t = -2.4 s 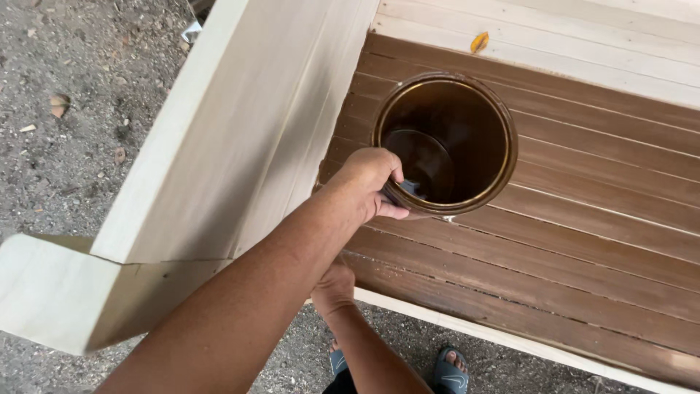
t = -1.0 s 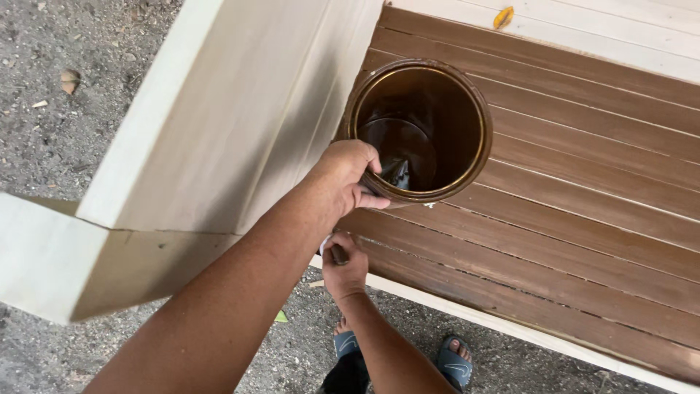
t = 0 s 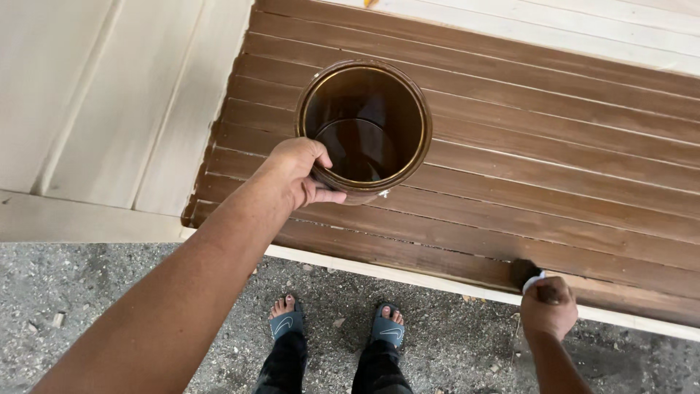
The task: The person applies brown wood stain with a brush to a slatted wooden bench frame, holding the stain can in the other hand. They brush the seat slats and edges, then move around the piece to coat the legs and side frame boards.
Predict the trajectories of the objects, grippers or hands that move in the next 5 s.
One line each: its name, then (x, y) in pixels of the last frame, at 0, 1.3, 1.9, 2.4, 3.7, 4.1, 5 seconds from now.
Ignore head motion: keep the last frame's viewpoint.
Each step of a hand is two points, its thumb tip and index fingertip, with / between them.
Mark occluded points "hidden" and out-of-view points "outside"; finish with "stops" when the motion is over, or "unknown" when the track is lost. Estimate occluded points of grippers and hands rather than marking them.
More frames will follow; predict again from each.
open can of brown stain: (364, 129) (427, 125) (419, 129) (429, 119) (539, 149) (520, 134) (582, 149)
paintbrush with white wrap: (535, 282) (535, 283) (395, 263) (394, 263) (590, 306) (442, 281) (565, 302)
left hand: (328, 159)/(333, 157) (392, 157)/(390, 150) (380, 155)/(381, 151) (392, 145)/(393, 140) (497, 172)/(490, 167) (477, 159)/(472, 155) (545, 172)/(534, 166)
right hand: (532, 282)/(537, 283) (530, 278)/(532, 276) (400, 269)/(389, 271) (395, 261)/(401, 256) (594, 300)/(597, 301) (437, 282)/(443, 279) (563, 303)/(574, 300)

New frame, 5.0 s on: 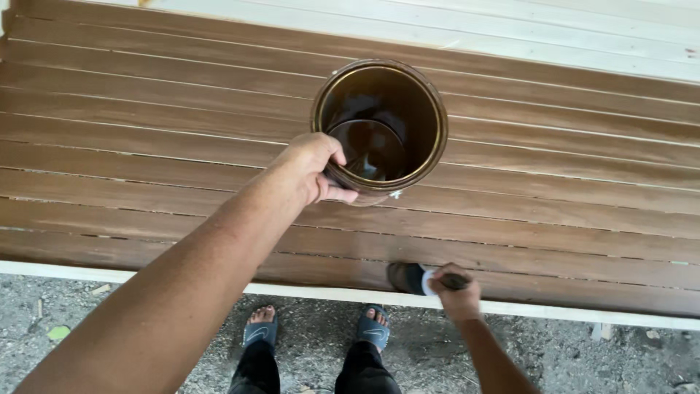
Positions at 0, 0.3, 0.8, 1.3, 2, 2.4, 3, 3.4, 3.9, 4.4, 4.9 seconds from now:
open can of brown stain: (378, 129) (429, 137) (441, 134) (354, 118) (230, 99) (235, 104) (166, 77) (57, 52) outside outside outside
paintbrush with white wrap: (428, 280) (504, 290) (536, 285) (412, 275) (289, 259) (390, 264) (279, 252) (153, 242) (88, 239) (9, 236) (4, 233)
left hand: (342, 155)/(346, 150) (393, 164)/(393, 162) (402, 163)/(402, 158) (316, 152)/(321, 147) (191, 132)/(206, 130) (196, 140)/(211, 133) (129, 119)/(151, 114) (15, 94)/(55, 94) outside outside outside
right hand: (427, 281)/(434, 277) (504, 290)/(512, 286) (531, 282)/(527, 281) (407, 277)/(406, 270) (280, 258)/(282, 253) (384, 263)/(382, 256) (278, 254)/(274, 253) (148, 248)/(152, 248) outside/(10, 217) outside outside

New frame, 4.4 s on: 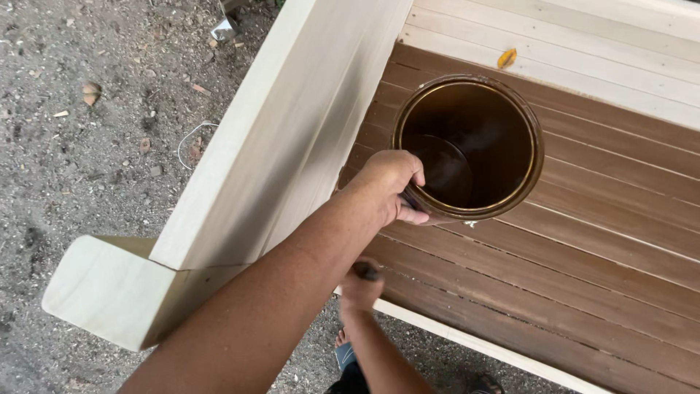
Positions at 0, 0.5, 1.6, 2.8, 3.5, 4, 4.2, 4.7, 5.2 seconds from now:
open can of brown stain: (466, 149) (458, 150) (444, 148) (476, 199) (552, 232) (561, 254) (509, 241) (401, 241) (336, 282)
paintbrush with white wrap: (363, 270) (354, 265) (357, 257) (509, 354) outside (528, 280) (473, 268) (393, 252) (391, 203)
left hand: (422, 177)/(422, 172) (415, 180)/(415, 178) (404, 180)/(404, 173) (437, 233)/(431, 220) (504, 265)/(488, 244) (500, 281)/(481, 245) (455, 269)/(444, 255) (354, 274)/(353, 264) (298, 329)/(303, 311)
right hand: (343, 249)/(349, 249) (329, 262)/(333, 254) (327, 245)/(331, 243) (505, 356)/(515, 358) outside (537, 281)/(508, 275) (488, 275)/(459, 272) (430, 289)/(406, 290) (431, 216)/(438, 195)

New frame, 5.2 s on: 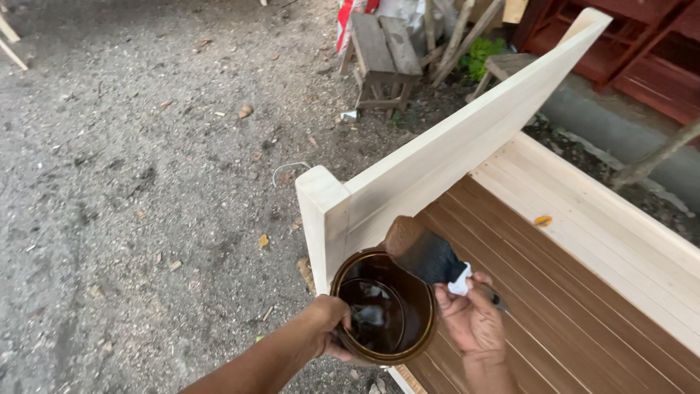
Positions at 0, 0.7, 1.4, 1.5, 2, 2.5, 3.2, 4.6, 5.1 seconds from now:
open can of brown stain: (383, 306) (294, 298) (278, 278) (278, 280) (271, 290) (267, 289) (270, 285) (268, 275) (271, 274)
paintbrush with white wrap: (446, 269) (377, 258) (365, 292) (364, 298) (364, 323) (353, 305) (363, 281) (363, 205) (391, 216)
left hand: (348, 320)/(348, 316) (255, 320)/(259, 321) (251, 302)/(258, 301) (251, 304)/(257, 303) (245, 313)/(250, 313) (240, 312)/(244, 314) (241, 309)/(250, 309) (236, 297)/(240, 293) (239, 295)/(245, 291)
right hand: (468, 287)/(476, 277) (385, 273)/(393, 269) (371, 306)/(380, 305) (368, 312)/(377, 310) (374, 327)/(380, 329) (356, 303)/(363, 304) (369, 281)/(381, 282) (374, 202)/(389, 205) (404, 214)/(420, 213)

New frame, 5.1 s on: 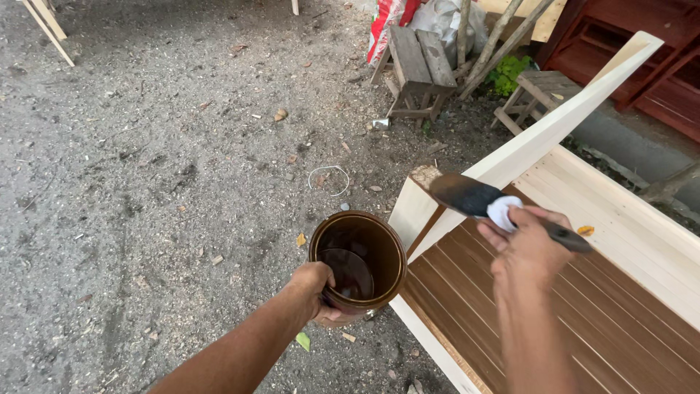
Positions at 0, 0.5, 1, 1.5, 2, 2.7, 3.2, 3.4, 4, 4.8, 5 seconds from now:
open can of brown stain: (357, 263) (357, 263) (361, 258) (368, 266) (359, 266) (364, 273) (359, 279) stops
paintbrush with white wrap: (500, 210) (491, 188) (454, 221) (442, 202) (452, 200) (520, 234) (477, 260) (457, 267) (429, 313) (424, 288) (436, 275)
left hand: (331, 280)/(329, 278) (330, 279)/(328, 278) (337, 273)/(337, 273) (342, 284)/(336, 283) (335, 282)/(335, 283) (339, 288)/(338, 287) (333, 292)/(335, 297) (328, 297)/(324, 298) (323, 295)/(323, 293) (324, 295)/(320, 296) (330, 294)/(329, 297)
right hand: (514, 209)/(531, 209) (492, 196)/(497, 192) (465, 241)/(455, 246) (450, 218)/(442, 225) (464, 218)/(454, 220) (520, 245)/(535, 245) (498, 277)/(503, 284) (473, 280)/(474, 283) (438, 312)/(440, 311) (433, 284)/(437, 285) (448, 273)/(452, 273)

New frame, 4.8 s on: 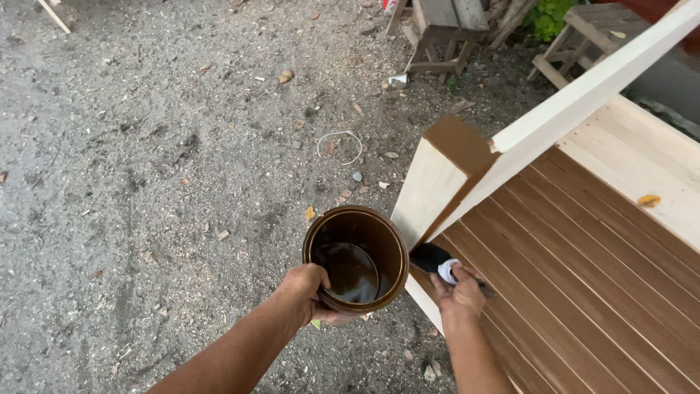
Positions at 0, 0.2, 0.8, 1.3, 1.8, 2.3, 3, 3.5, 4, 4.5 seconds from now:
open can of brown stain: (354, 260) (360, 260) (368, 266) (386, 290) (402, 325) (412, 334) (409, 321) (398, 284) (350, 266) (355, 271)
paintbrush with white wrap: (446, 268) (463, 256) (587, 206) (487, 282) (384, 315) (402, 335) (423, 320) (486, 288) (466, 237) (462, 229)
left hand: (324, 281)/(321, 280) (332, 281)/(332, 282) (334, 283)/(333, 281) (348, 301)/(349, 289) (357, 331)/(355, 312) (371, 335)/(370, 327) (371, 330)/(369, 316) (357, 288)/(358, 283) (313, 263)/(320, 260) (321, 268)/(324, 266)
right hand: (457, 263)/(462, 266) (477, 253)/(483, 254) (617, 193)/(641, 190) (487, 282)/(501, 275) (381, 324)/(375, 322) (401, 348)/(397, 344) (428, 350)/(423, 354) (510, 301)/(526, 305) (465, 254)/(464, 250) (431, 249)/(425, 260)

